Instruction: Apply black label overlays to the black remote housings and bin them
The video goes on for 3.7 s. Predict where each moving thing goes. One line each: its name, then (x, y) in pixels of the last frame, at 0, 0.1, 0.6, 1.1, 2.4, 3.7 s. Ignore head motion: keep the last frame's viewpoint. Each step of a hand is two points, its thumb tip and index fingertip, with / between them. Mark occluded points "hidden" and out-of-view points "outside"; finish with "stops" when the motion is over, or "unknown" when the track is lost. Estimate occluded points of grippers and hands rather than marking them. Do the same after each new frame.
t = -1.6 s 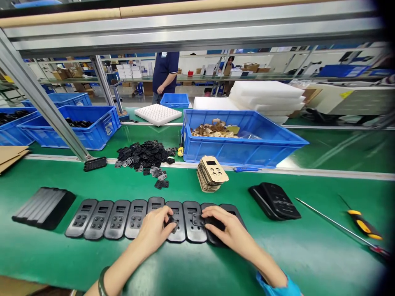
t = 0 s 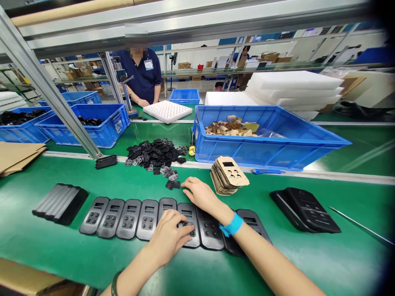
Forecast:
small black button pad: (173, 185) (173, 185) (201, 195) (234, 220) (252, 225) (262, 239)
left hand: (192, 237)/(194, 228) (193, 238)/(194, 229) (190, 234)/(193, 229) (180, 219)/(185, 211) (216, 227)/(222, 222) (190, 232)/(193, 225)
right hand: (185, 191)/(182, 188) (178, 188)/(177, 184) (206, 191)/(200, 195) (237, 215)/(231, 219) (256, 219)/(244, 218) (276, 246)/(262, 247)

